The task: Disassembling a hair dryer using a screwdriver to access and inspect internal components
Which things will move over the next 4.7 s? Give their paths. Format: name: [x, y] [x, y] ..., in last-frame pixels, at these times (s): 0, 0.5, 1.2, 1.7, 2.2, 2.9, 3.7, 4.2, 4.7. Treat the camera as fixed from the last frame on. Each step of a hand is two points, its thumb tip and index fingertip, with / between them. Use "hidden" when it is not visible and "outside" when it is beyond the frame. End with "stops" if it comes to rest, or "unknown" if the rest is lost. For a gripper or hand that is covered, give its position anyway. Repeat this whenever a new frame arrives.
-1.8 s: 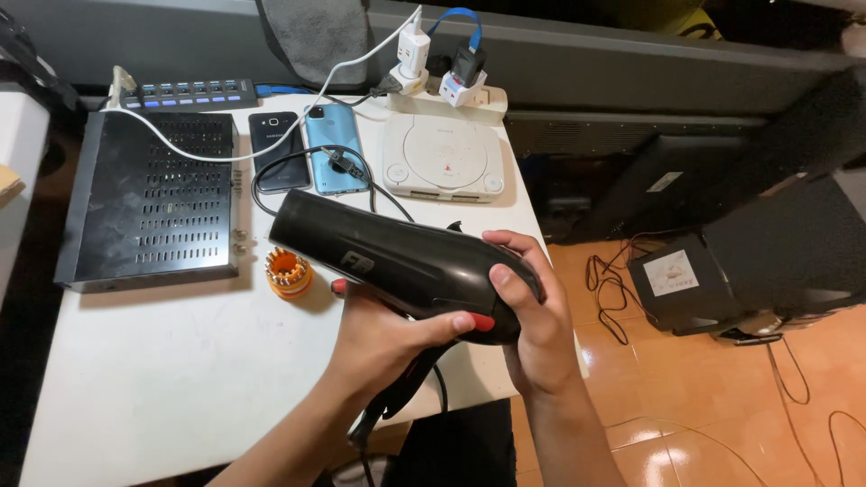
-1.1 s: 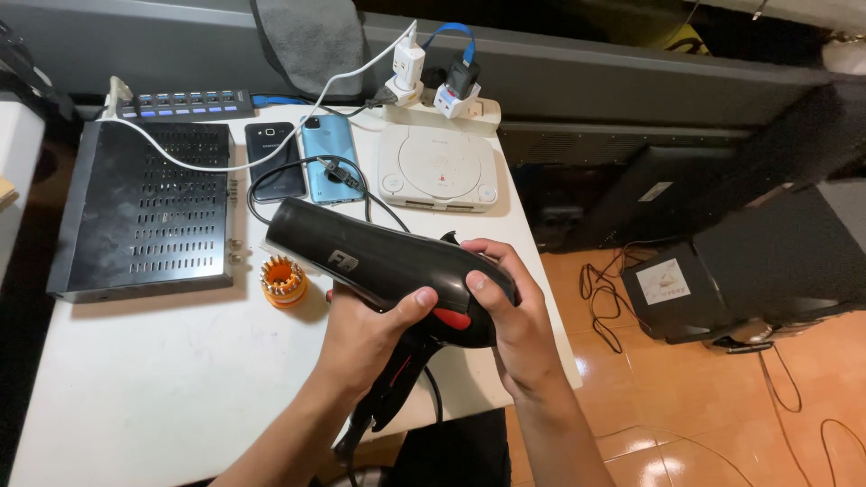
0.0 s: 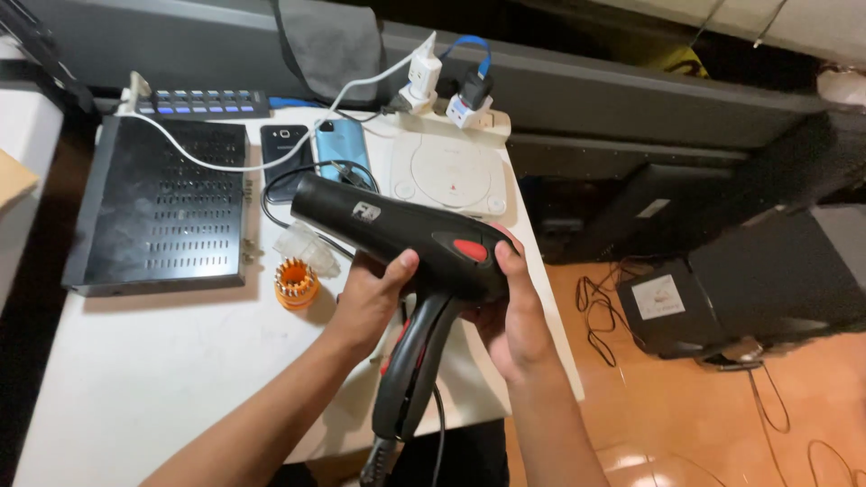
black hair dryer: [413, 243] [416, 229] [413, 244] [432, 248] [415, 256] [412, 256] [413, 262] [415, 266] [420, 265]
black hair dryer rear housing with handle half: [480, 277] [484, 262] [490, 280] [502, 294] [493, 312] [481, 305] [484, 311] [487, 318] [487, 323]
left hand: [414, 246]/[405, 230] [410, 243]/[422, 232] [454, 299]/[454, 263] [466, 307]/[440, 255] [432, 266]/[423, 241] [435, 265]/[421, 243] [438, 267]/[426, 250] [439, 277]/[425, 256] [446, 276]/[431, 252]
right hand: [499, 242]/[482, 228] [433, 310]/[436, 289] [531, 317]/[525, 276] [500, 259]/[502, 241] [487, 271]/[484, 244] [477, 266]/[478, 246] [500, 265]/[478, 250] [503, 269]/[488, 246] [492, 277]/[479, 259]

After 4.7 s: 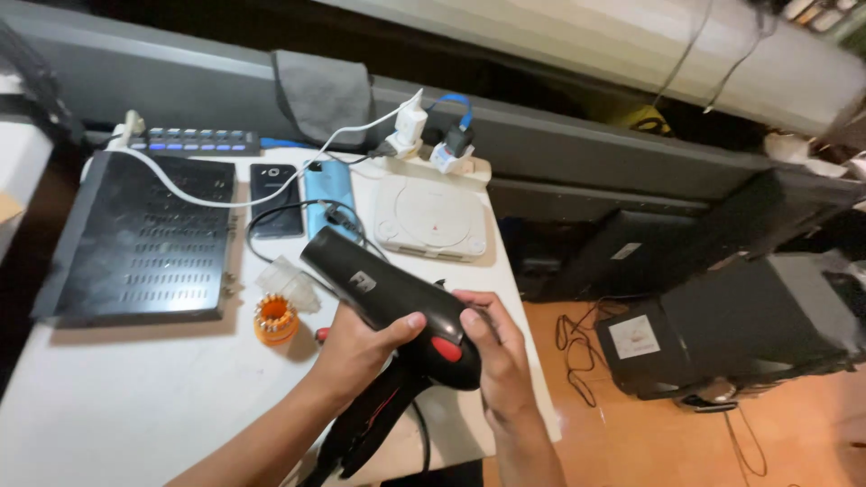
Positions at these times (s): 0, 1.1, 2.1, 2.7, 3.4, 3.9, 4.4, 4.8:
black hair dryer: [395, 304] [328, 255] [310, 257] [350, 274] [383, 285] [383, 286] [371, 282] [368, 279]
black hair dryer rear housing with handle half: [460, 363] [480, 352] [412, 228] [375, 220] stops
left hand: [420, 316]/[406, 291] [308, 230]/[347, 238] [250, 226]/[341, 235] [294, 241]/[356, 232] [360, 275]/[372, 273] [359, 283]/[378, 261] [365, 294]/[366, 257] [361, 285]/[353, 253]
right hand: [465, 316]/[453, 299] [510, 332]/[496, 298] [420, 186]/[427, 184] [464, 249]/[448, 240] [456, 316]/[449, 302] [432, 360]/[435, 353] [449, 358]/[457, 333] [421, 341]/[445, 315]

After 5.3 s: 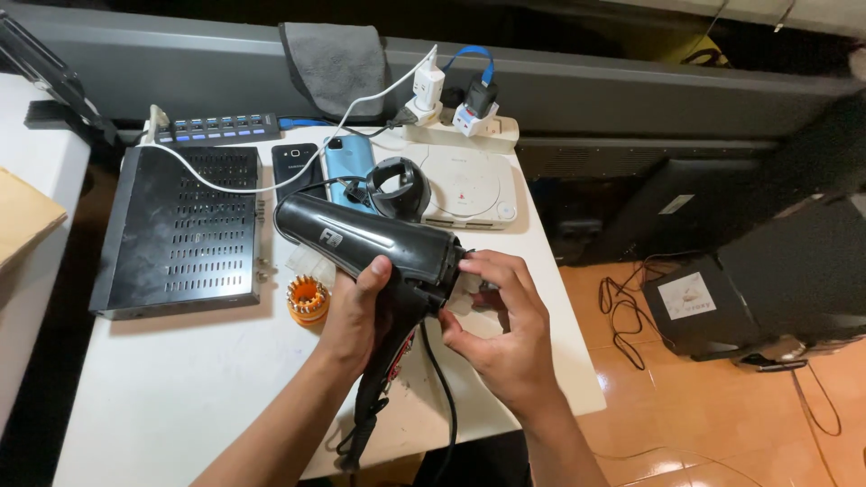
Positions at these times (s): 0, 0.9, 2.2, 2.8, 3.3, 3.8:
left hand: [383, 261]/[382, 229] [360, 247]/[417, 261] [365, 252]/[418, 256] [365, 254]/[417, 261] [371, 256]/[418, 263] [370, 259]/[416, 265]
right hand: [444, 318]/[458, 267] [459, 341]/[490, 297] [455, 327]/[489, 286] [459, 322]/[471, 316] [456, 333]/[469, 317] [476, 372]/[492, 330]

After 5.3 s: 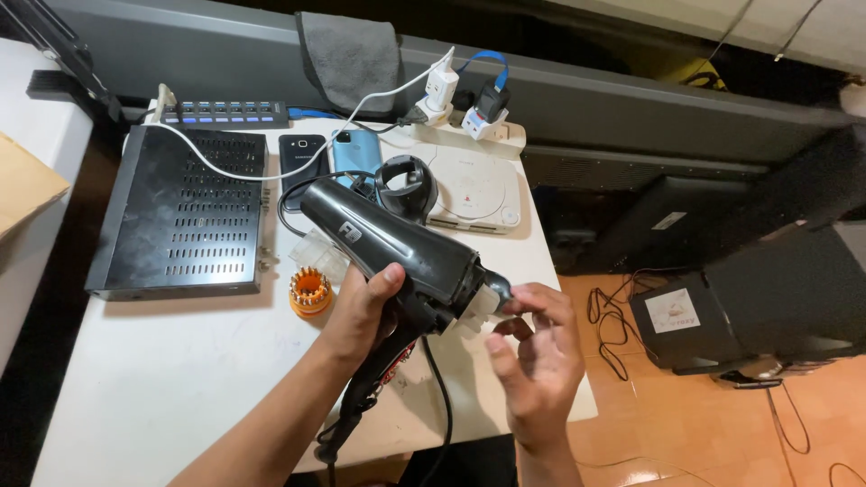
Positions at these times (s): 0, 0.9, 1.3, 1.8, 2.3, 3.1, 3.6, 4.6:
black hair dryer: [409, 260] [409, 257] [409, 263] [414, 263] [456, 251] [425, 215] [462, 222] [463, 224]
left hand: [397, 267]/[410, 237] [408, 263]/[411, 242] [398, 265]/[411, 244] [395, 260]/[430, 268] [469, 352]/[471, 271] [399, 256]/[453, 252] [451, 300]/[438, 324] [458, 302]/[434, 300]
right hand: [494, 341]/[519, 298] [454, 332]/[477, 290] [464, 345]/[504, 316] [451, 331]/[472, 287] [490, 320]/[527, 274] [461, 303]/[469, 279] [487, 292]/[530, 240] [501, 319]/[553, 265]

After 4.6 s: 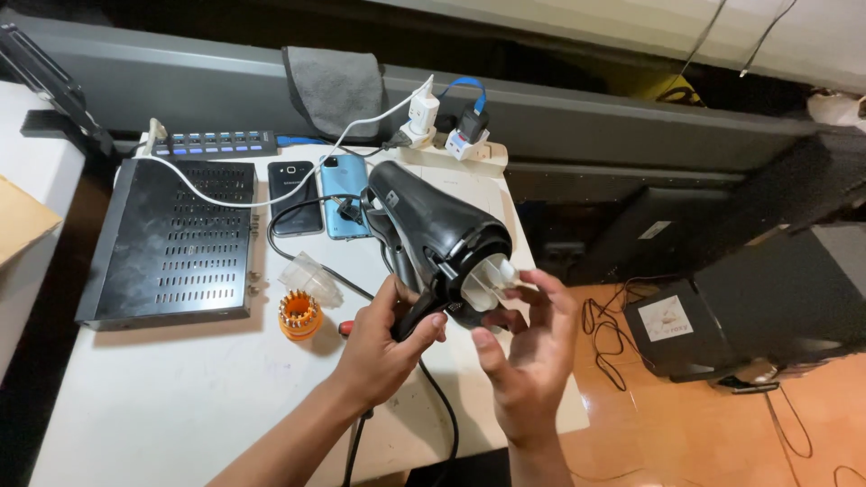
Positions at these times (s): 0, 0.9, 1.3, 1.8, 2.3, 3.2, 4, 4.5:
black hair dryer: [444, 241] [475, 246] [445, 231] [430, 228] [420, 226] [407, 218] stops
left hand: [443, 317]/[419, 316] [451, 326]/[428, 312] [442, 309]/[426, 301] [419, 288]/[414, 300] [427, 303]/[421, 271] [389, 288]/[421, 308] [383, 290]/[418, 301] [398, 301]/[427, 308]
right hand: [481, 331]/[529, 277] [533, 292]/[532, 269] [517, 279]/[529, 247] [401, 346]/[436, 297] [413, 347]/[435, 323] [402, 370]/[410, 353] [380, 409]/[414, 389] [387, 400]/[394, 375]

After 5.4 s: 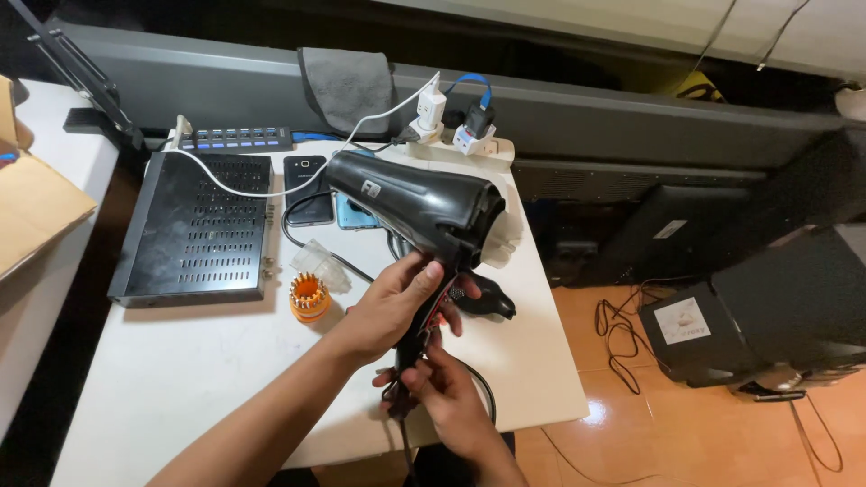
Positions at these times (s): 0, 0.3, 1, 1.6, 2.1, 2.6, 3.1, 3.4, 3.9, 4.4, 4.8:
black hair dryer: [430, 210] [421, 227] [428, 232] [439, 243] [439, 241] [435, 248] [440, 251] [437, 271] [500, 298] [536, 309] [532, 304]
left hand: [441, 266]/[462, 267] [428, 272]/[449, 300] [434, 281]/[446, 288] [448, 290]/[454, 299] [428, 282]/[444, 302] [404, 283]/[443, 316] [417, 294]/[440, 324] [390, 290]/[475, 320] [467, 328]/[486, 399] [378, 331]/[390, 303] [352, 327]/[363, 315]
right hand: [407, 369]/[398, 349] [491, 301]/[494, 283] [464, 280]/[494, 236] [474, 304]/[503, 262] [493, 306]/[534, 273] [439, 319]/[488, 256] [451, 304]/[514, 239] [443, 316]/[504, 253] [580, 348]/[455, 305] [598, 326]/[509, 307] [585, 323]/[495, 308]

